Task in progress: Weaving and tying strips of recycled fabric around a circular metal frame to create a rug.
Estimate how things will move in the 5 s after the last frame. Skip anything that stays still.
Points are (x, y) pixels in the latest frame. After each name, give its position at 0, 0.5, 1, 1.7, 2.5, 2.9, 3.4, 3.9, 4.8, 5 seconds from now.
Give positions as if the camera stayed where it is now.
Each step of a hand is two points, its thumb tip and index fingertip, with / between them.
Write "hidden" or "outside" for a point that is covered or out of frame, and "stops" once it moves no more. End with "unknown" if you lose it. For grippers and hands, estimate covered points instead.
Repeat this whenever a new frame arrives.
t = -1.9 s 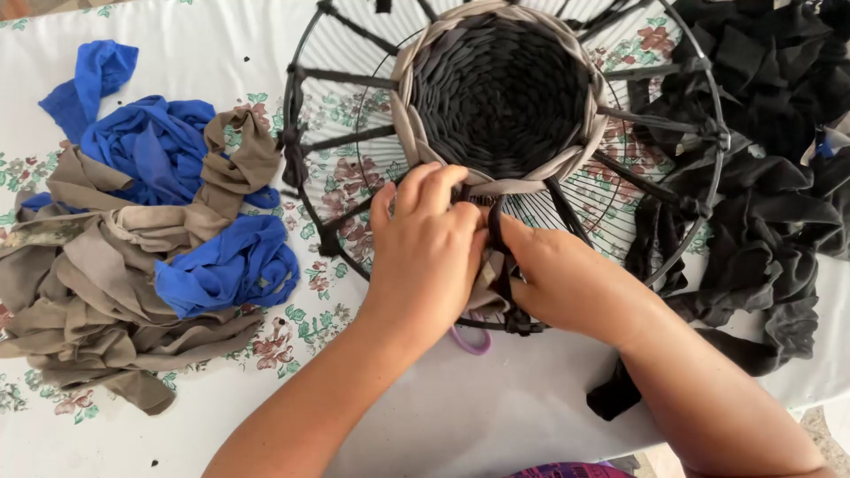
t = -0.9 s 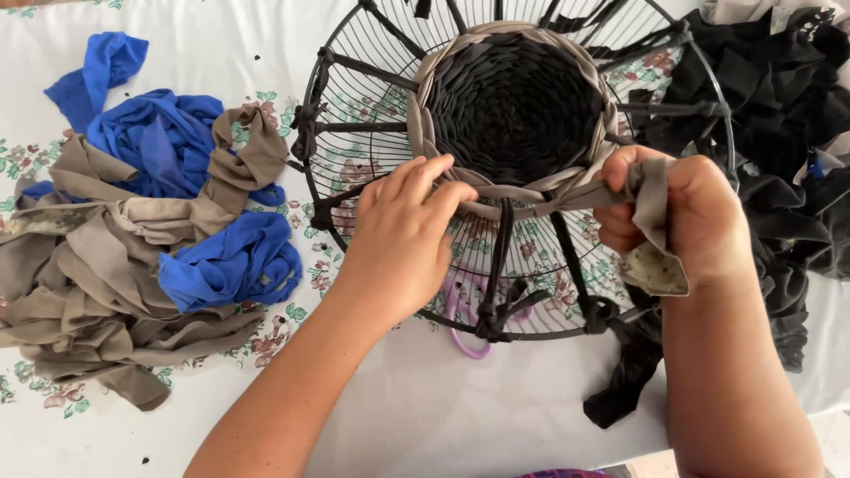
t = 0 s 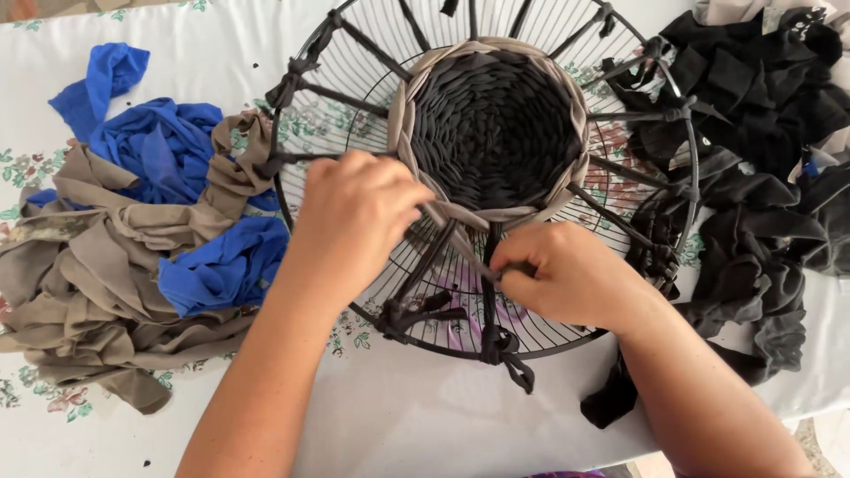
round black wire frame with woven rug: (486, 138) (488, 137) (487, 137) (488, 133) (482, 148) (488, 147) (485, 152) (486, 150) (468, 141) (469, 139)
taupe fabric strip: (475, 258) (484, 251) (486, 253) (498, 238) (545, 250) (514, 273) (521, 286) (486, 266) (553, 193) (551, 192)
left hand: (414, 218)/(423, 199) (386, 177)/(414, 159) (461, 229)/(471, 221) (530, 324)/(528, 276) (397, 229)/(384, 237) (403, 219)/(379, 223) (496, 323)/(489, 299) (504, 307)/(482, 304) (463, 261)/(418, 264) (470, 276)/(438, 271)
right hand: (512, 281)/(499, 273) (520, 264)/(526, 276) (514, 257)/(505, 253) (532, 293)/(541, 249) (593, 212)/(579, 187) (524, 286)/(535, 298) (537, 277)/(514, 191) (537, 286)/(514, 265) (570, 187)/(544, 186) (573, 187)/(567, 163)

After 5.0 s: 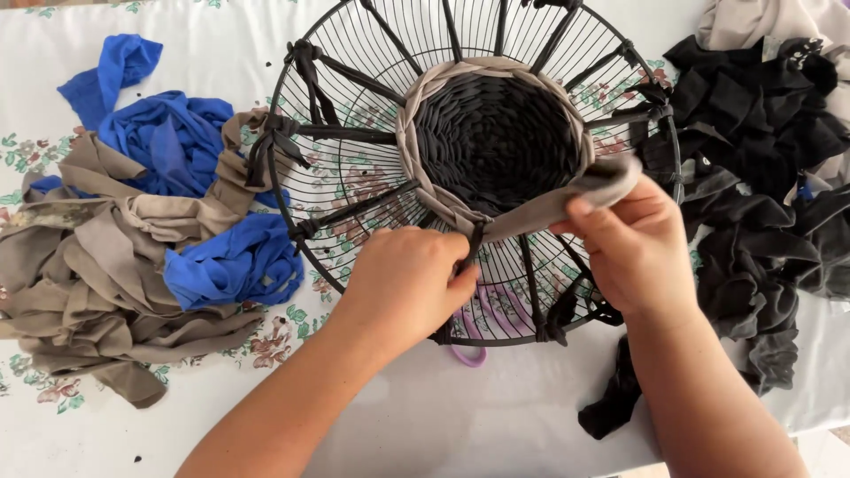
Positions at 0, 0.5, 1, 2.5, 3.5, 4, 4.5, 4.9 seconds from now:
round black wire frame with woven rug: (486, 146) (484, 143) (484, 142) (497, 152) (423, 155) (438, 147) (443, 139) (448, 139)
taupe fabric strip: (563, 202) (557, 232) (538, 210) (500, 275) (505, 207) (509, 206) (539, 185) (522, 216)
left hand: (480, 281)/(448, 275) (496, 265)/(492, 231) (439, 193)/(438, 202) (430, 240)/(434, 243) (355, 233)/(352, 180) (421, 225)/(385, 138) (401, 145)/(346, 198) (394, 117)/(373, 149)
right hand: (586, 198)/(580, 174) (590, 220)/(572, 220) (613, 196)/(593, 186) (504, 287)/(496, 271) (499, 190)/(521, 114) (507, 196)/(526, 126) (558, 166)/(537, 110) (540, 185)/(510, 129)

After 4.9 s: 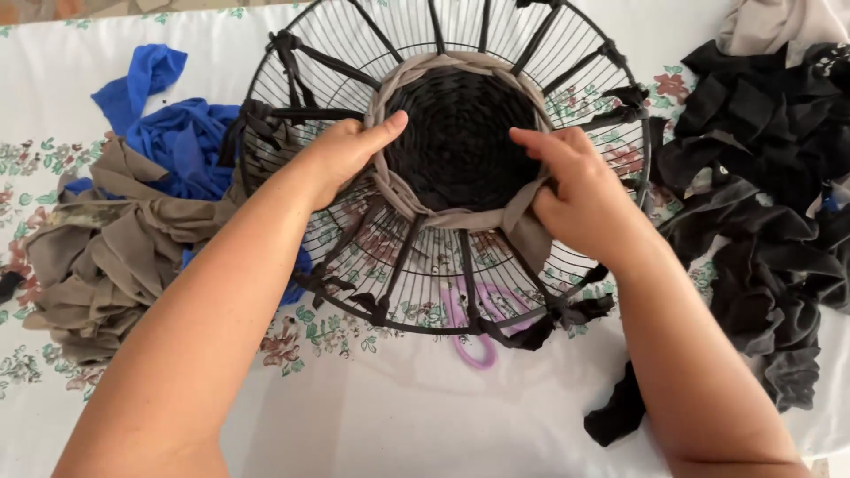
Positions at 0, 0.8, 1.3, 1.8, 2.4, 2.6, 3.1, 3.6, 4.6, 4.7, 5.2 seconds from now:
round black wire frame with woven rug: (454, 146) (476, 139) (479, 140) (479, 141) (478, 138) (478, 138) (473, 137) (480, 137) (480, 134) (472, 127) (449, 131)
taupe fabric strip: (526, 223) (541, 223) (544, 212) (534, 229) (483, 257) (492, 256) (488, 241) (490, 315) (527, 228) (531, 218) (481, 245)
left hand: (401, 124)/(382, 155) (441, 113)/(366, 138) (438, 211)/(418, 97) (508, 337)/(500, 289) (494, 314)/(494, 278) (502, 317)/(499, 291) (470, 270)/(458, 227) (463, 291)/(457, 283) (427, 228)/(427, 208) (389, 201)/(386, 183) (394, 213)/(391, 194)
right hand: (545, 193)/(515, 137) (562, 193)/(538, 129) (571, 195)/(525, 144) (555, 244)/(548, 212) (510, 283)/(498, 269) (516, 271)/(508, 259) (514, 265)/(511, 248) (544, 275)/(514, 259) (552, 225)/(537, 198) (555, 210)/(547, 177) (501, 263)/(484, 222)

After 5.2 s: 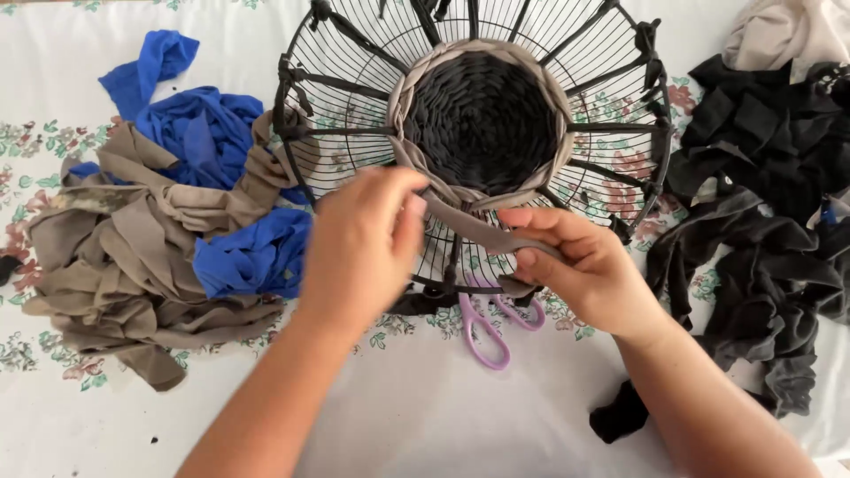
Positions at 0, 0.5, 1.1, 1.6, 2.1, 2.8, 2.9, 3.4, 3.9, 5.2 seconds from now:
round black wire frame with woven rug: (478, 122) (469, 111) (473, 110) (480, 109) (479, 110) (479, 110) (479, 110) (481, 110) (483, 108) (444, 111)
taupe fabric strip: (502, 239) (532, 216) (570, 186) (604, 204) (593, 186) (551, 204) (536, 201) (528, 230) (527, 219) (471, 244)
left hand: (421, 202)/(420, 182) (420, 244)/(413, 233) (477, 256)/(481, 189) (593, 227)/(592, 190) (526, 218)/(537, 189) (530, 223)/(523, 204) (509, 226)/(511, 215) (516, 247)/(530, 240) (391, 150)/(407, 139) (455, 203)/(446, 192)
right hand: (522, 258)/(506, 216) (601, 220)/(603, 211) (638, 198)/(629, 175) (634, 216)/(649, 182) (675, 161)/(671, 155) (567, 229)/(579, 199) (572, 218)/(573, 197) (550, 247)/(546, 220) (595, 205)/(597, 187) (474, 260)/(456, 234)

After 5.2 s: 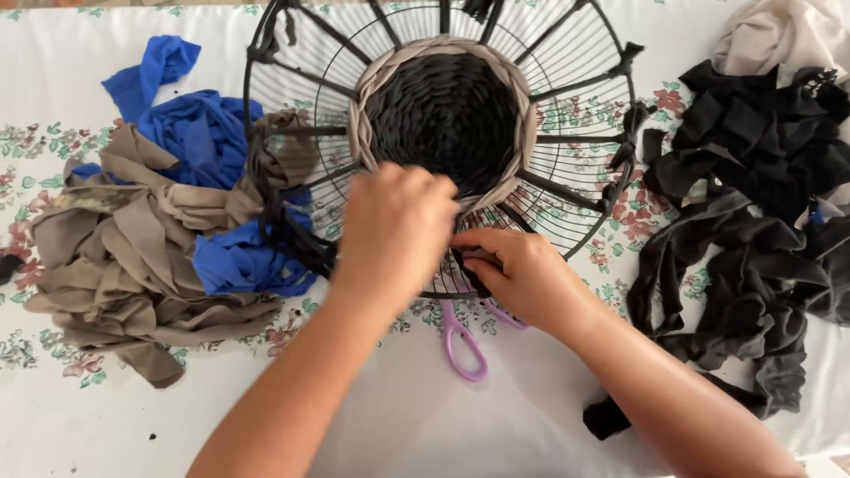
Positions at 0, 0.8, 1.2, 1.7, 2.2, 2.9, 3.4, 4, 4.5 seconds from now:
round black wire frame with woven rug: (441, 122) (449, 126) (448, 126) (452, 126) (453, 116) (458, 128) (469, 125) (460, 114) (460, 114)
taupe fabric strip: (467, 250) (494, 209) (491, 228) (504, 257) (501, 199) (489, 216) (504, 246) (437, 195) (487, 251)
left hand: (452, 210)/(443, 199) (454, 242)/(453, 231) (493, 276)/(486, 248) (484, 278)/(490, 235) (396, 245)/(404, 236) (438, 283)/(430, 268) (487, 250)/(499, 225) (434, 200)/(434, 198) (487, 251)/(489, 243)
right hand: (471, 265)/(454, 240) (526, 211)/(522, 198) (514, 251)/(505, 226) (509, 244)/(509, 231) (534, 197)/(532, 185) (532, 217)/(519, 214) (516, 245)/(522, 226) (493, 350)/(499, 304) (500, 262)/(504, 239)

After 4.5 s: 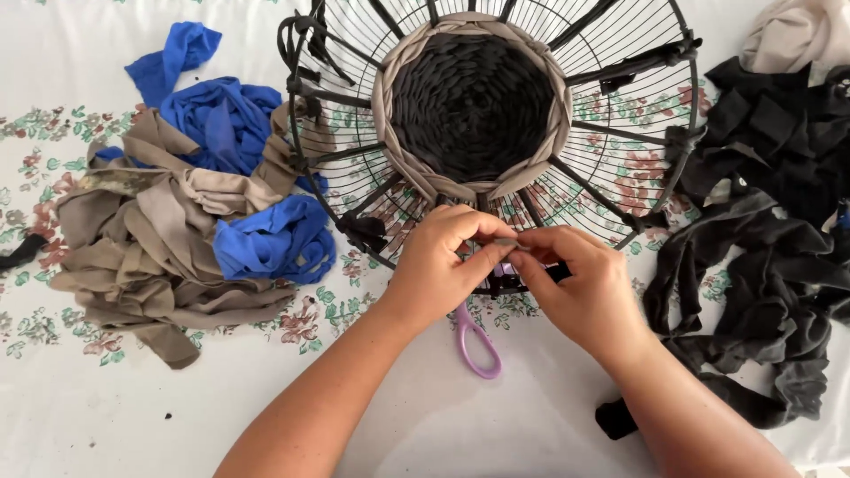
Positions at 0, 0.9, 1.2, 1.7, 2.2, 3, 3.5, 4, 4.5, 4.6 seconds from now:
taupe fabric strip: (505, 244) (500, 233) (492, 225) (489, 222) (454, 192) (435, 188) (444, 187) (439, 194) stops
purple-handled scissors: (473, 308) (473, 308) (473, 308) (473, 308) (473, 308) (494, 320) (526, 210) (501, 223) (498, 221) (494, 221)
left hand: (505, 245)/(507, 236) (517, 256)/(514, 236) (509, 252)/(509, 238) (520, 258)/(529, 238) (457, 214)/(460, 199) (428, 192)/(427, 181) (438, 197)/(439, 183) (437, 196)/(424, 185) (442, 199)/(409, 190) (440, 197)/(407, 188)
right hand: (517, 256)/(522, 233) (533, 254)/(526, 247) (529, 253)/(533, 238) (530, 250)/(531, 245) (502, 356)/(526, 289) (537, 344)/(546, 317) (556, 281)/(578, 236) (528, 290)/(560, 237) (522, 283)/(556, 245) (519, 284)/(555, 252)

